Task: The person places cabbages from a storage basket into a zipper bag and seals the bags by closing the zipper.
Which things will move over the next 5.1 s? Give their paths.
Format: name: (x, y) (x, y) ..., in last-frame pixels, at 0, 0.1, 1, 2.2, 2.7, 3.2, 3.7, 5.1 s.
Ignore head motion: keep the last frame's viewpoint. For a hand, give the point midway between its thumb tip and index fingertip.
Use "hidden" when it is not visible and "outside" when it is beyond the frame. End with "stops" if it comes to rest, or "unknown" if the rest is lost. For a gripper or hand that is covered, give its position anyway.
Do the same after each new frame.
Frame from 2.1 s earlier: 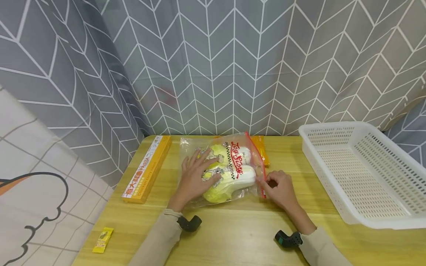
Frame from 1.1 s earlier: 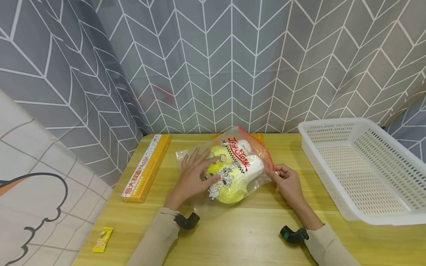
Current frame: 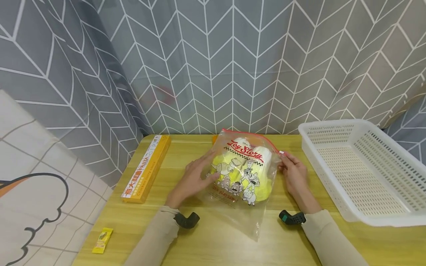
clear Toy Story zipper bag with cabbages: (240, 176) (240, 176) (243, 181) (246, 193) (242, 196) (239, 199) (239, 199) (224, 170)
left hand: (216, 163) (217, 163) (219, 175) (207, 176) (200, 163) (202, 166) (201, 165) (174, 141)
right hand: (280, 153) (280, 153) (275, 152) (270, 160) (265, 161) (261, 164) (262, 162) (269, 137)

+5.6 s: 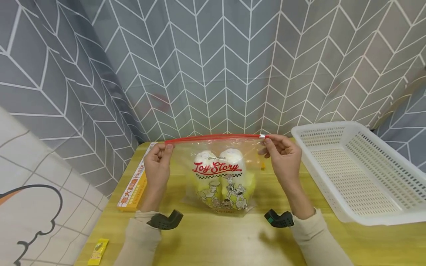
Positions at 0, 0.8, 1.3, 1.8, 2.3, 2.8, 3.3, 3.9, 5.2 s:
left hand: (170, 147) (168, 144) (204, 133) (250, 137) (257, 141) (253, 144) (251, 144) (254, 142) (230, 143)

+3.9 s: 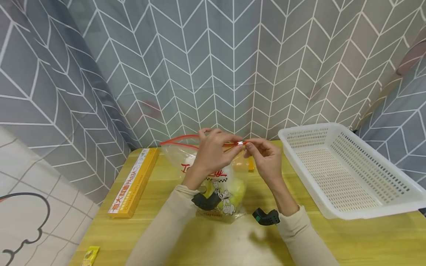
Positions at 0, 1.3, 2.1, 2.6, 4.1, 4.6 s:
left hand: (240, 144) (218, 146) (198, 146) (189, 146) (185, 154) (191, 164)
right hand: (245, 144) (252, 142) (255, 139) (255, 139) (245, 147) (244, 161)

